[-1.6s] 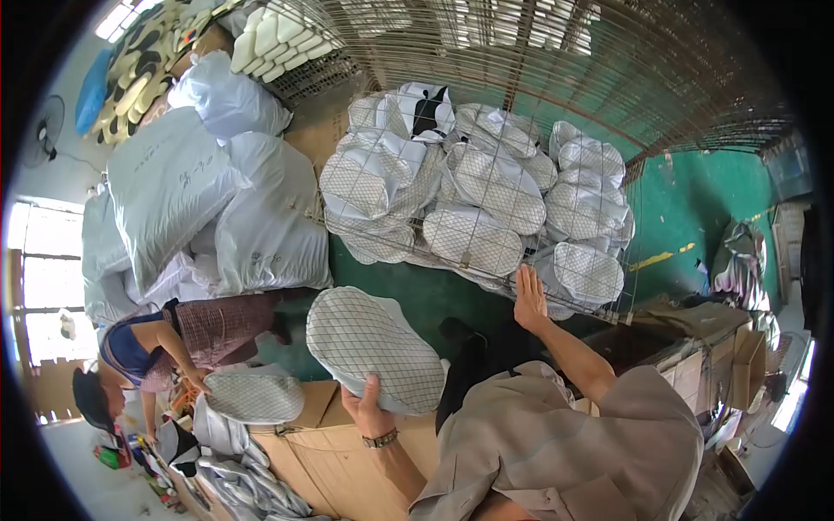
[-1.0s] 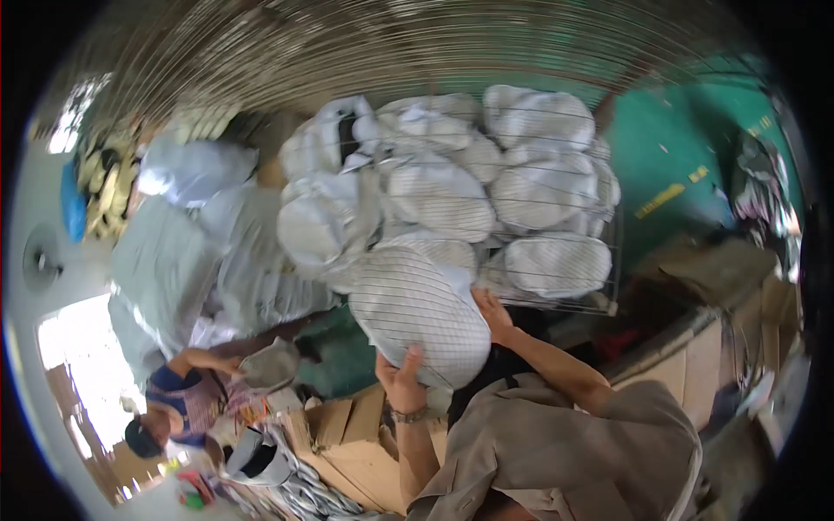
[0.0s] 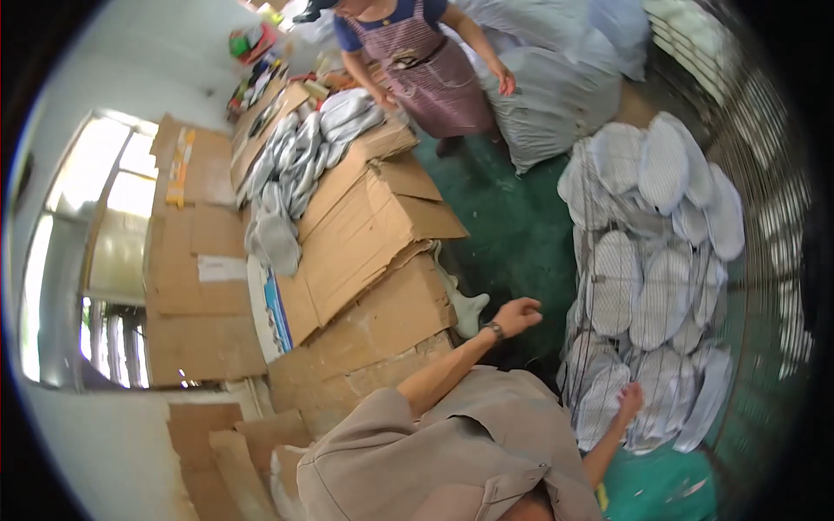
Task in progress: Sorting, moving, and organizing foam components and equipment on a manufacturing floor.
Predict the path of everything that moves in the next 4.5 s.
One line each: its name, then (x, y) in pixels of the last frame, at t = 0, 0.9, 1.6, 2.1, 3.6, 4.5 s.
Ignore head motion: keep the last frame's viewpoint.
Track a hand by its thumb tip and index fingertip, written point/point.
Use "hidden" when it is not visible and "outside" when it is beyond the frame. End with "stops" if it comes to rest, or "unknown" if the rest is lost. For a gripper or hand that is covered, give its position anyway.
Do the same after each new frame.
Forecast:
bunch of grey quilted seat covers: (274, 237) (274, 237) (287, 255) (362, 271) (520, 257) (636, 442)
grey quilted seat covers with black lining: hidden (276, 247) (276, 247) (303, 264) (393, 303) (530, 374)
left hand: (541, 319)/(541, 306) (334, 277)/(322, 282) (336, 283)/(328, 288) (313, 272)/(291, 287) (407, 309)/(410, 299) (527, 374)/(542, 366)
right hand: (632, 389)/(634, 387) (332, 217)/(348, 206) (317, 235)/(321, 234) (422, 269)/(426, 267) (506, 301)/(514, 288) (616, 481)/(635, 485)

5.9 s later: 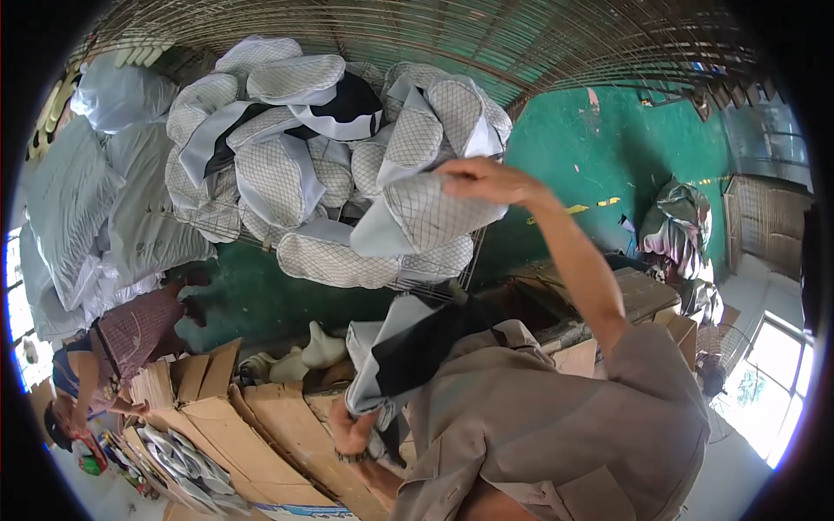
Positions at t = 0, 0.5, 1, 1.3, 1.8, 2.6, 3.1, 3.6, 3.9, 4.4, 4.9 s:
bunch of grey quilted seat covers: (427, 212) (416, 214) (415, 226) (415, 226) hidden hidden hidden hidden hidden hidden hidden
grey quilted seat covers with black lining: (404, 354) (375, 362) (364, 358) (345, 372) (342, 368) (350, 370) (392, 387) (349, 449) (294, 373) (303, 265) (410, 208)
grey quilted seat cover: (412, 137) (412, 137) (378, 88) (426, 154) (408, 219) (408, 219) (408, 219) (408, 219) (408, 219) (408, 219) hidden
grey quilted seat cover: (336, 258) (336, 258) (336, 258) (336, 258) (327, 256) (540, 222) (615, 153) (519, 284) (522, 279) (526, 211) (463, 93)
hinged wire rack shelf: hidden hidden hidden hidden hidden outside (436, 24) (354, 191) (359, 184) (340, 178) (340, 178)
left hand: (375, 405)/(368, 388) (358, 410)/(354, 397) (351, 403)/(345, 391) (347, 412)/(345, 402) (348, 401)/(346, 390) (334, 422)/(322, 409) (371, 446)/(349, 427) (355, 516)/(320, 506) (303, 452)/(284, 450) (304, 332)/(268, 316) (467, 237)/(438, 208)
right hand: (445, 189)/(436, 179) (406, 198)/(420, 178) (410, 81)/(414, 72) (504, 192)/(500, 179) (349, 260)/(342, 241) (575, 162)/(582, 132) (684, 136)/(692, 116) (478, 298)/(467, 292) (481, 302)/(467, 290) (567, 161)/(557, 153) (445, 197)/(456, 181)

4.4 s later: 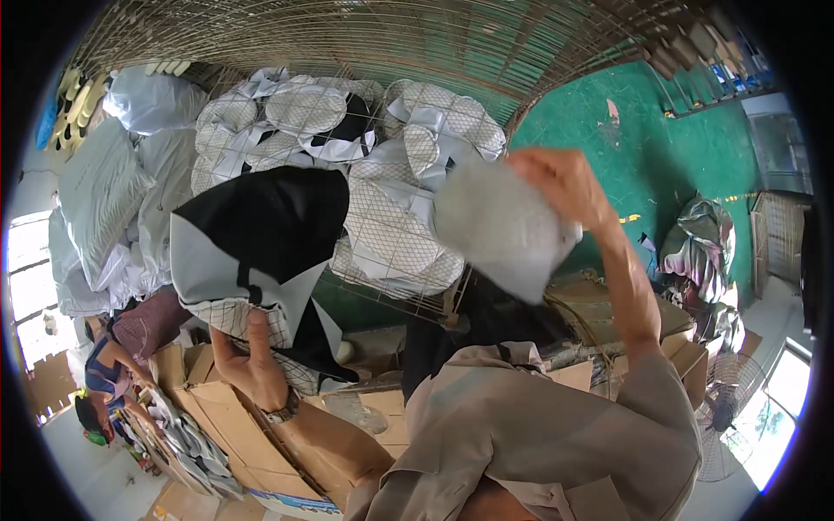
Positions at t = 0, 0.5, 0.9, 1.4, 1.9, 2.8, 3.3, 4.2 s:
grey quilted seat covers with black lining: (261, 260) (398, 219) (397, 213) (401, 226) (391, 239) stops
grey quilted seat cover: (504, 224) (458, 108) stops
left hand: (254, 311)/(232, 296) (453, 249)/(425, 220) (419, 250)/(389, 227) (437, 239)/(423, 229) (367, 317)/(361, 310) (359, 333)/(357, 329) (386, 293)/(391, 300) (321, 312)/(325, 313)
right hand: (518, 170)/(515, 162) (436, 209)/(450, 194) (462, 170)/(472, 150) (447, 253)/(450, 227) (445, 230)/(440, 212) (460, 287)/(469, 271) (461, 288)/(468, 299) (471, 290)/(479, 298)

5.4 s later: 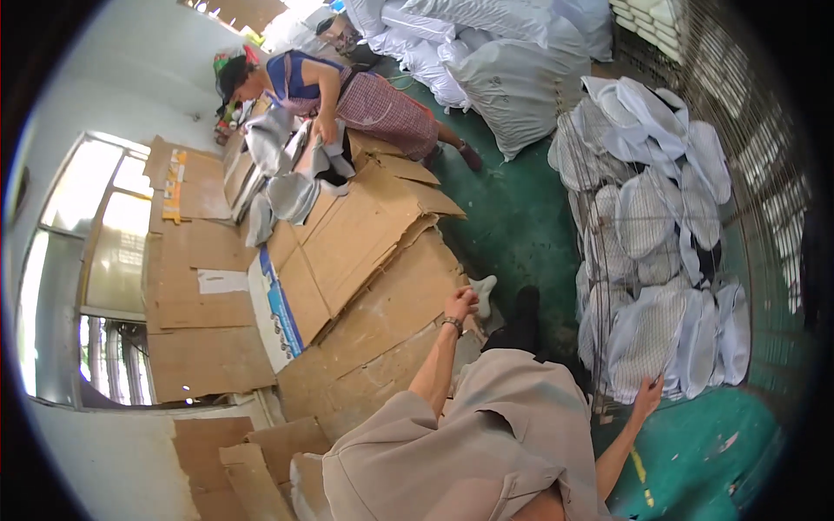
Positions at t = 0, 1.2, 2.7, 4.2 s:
grey quilted seat cover: hidden hidden (559, 242) (670, 420)
left hand: (472, 288)/(474, 287) (330, 229)/(327, 232) (571, 278)/(570, 278) (593, 337)/(600, 328)
right hand: (648, 377)/(661, 372) (592, 332)/(599, 332) (574, 330)/(588, 309) (686, 460)/(673, 456)

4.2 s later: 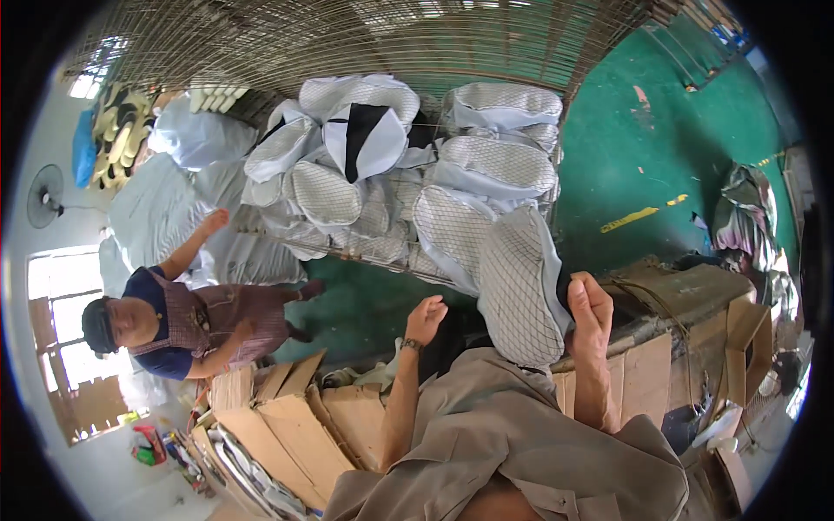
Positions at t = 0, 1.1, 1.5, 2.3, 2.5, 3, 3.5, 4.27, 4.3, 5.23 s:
grey quilted seat covers with black lining: (453, 232) (453, 232) (439, 245) (454, 251) (463, 244) (563, 234) (497, 166) stops
grey quilted seat cover: (521, 287) (417, 178) (417, 178) (417, 178) (417, 178) (388, 168) (464, 237) stops
left hand: (445, 309)/(440, 297) (418, 263)/(408, 257) (416, 272)/(408, 265) (446, 281)/(450, 276) (446, 274)/(446, 271) (378, 209)/(367, 203) (463, 298)/(448, 280) (305, 434)/(305, 439) (303, 434)/(303, 439) (302, 411)/(308, 407)
right hand: (575, 280)/(563, 295) (526, 275)/(538, 262) (531, 237)/(546, 214) (500, 248)/(510, 246) (501, 258)/(517, 239) (610, 242)/(610, 237) (521, 260)/(533, 240) (438, 306)/(441, 298) (437, 306)/(440, 299) (487, 252)/(488, 230)

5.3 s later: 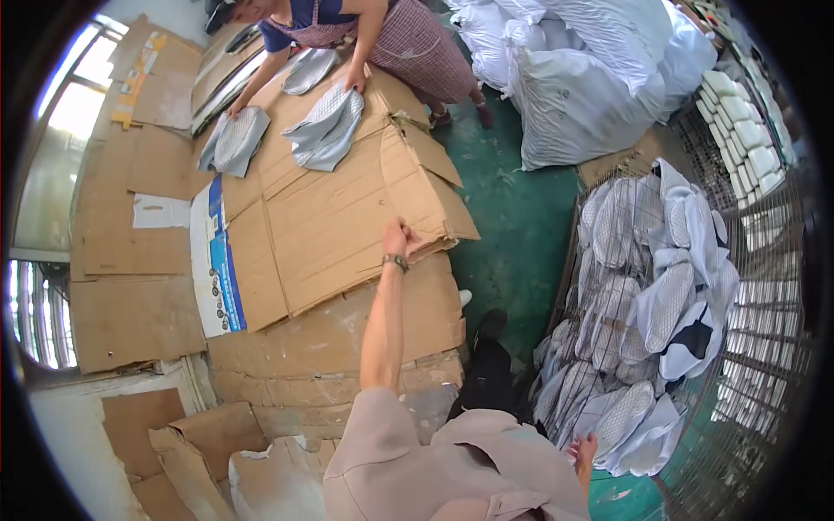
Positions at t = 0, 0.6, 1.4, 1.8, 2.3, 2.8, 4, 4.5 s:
grey quilted seat covers with black lining: (623, 421) (623, 421) (623, 421) (623, 421) (623, 421) (646, 428) (648, 457) (648, 457)
grey quilted seat cover: (582, 395) (582, 395) (582, 395) (607, 416) (603, 401) (600, 413) stops
grey quilted seat cover with black lining: (325, 128) (325, 128) (352, 185) (516, 276) (673, 393) (635, 445) (621, 436) (622, 441)
left hand: (396, 214)/(407, 226) (344, 168)/(366, 166) (371, 191)/(359, 188) (506, 283)/(500, 266) (656, 412)/(659, 398) (596, 449)/(614, 445) (585, 454)/(614, 443) (588, 459)/(609, 448)
right hand: (579, 436)/(590, 429) (572, 436)/(584, 431) (541, 441)/(546, 437) (591, 452)/(581, 459) (592, 447)/(596, 449) (633, 467)/(627, 467) (605, 488)/(613, 487) (634, 447)/(641, 439)

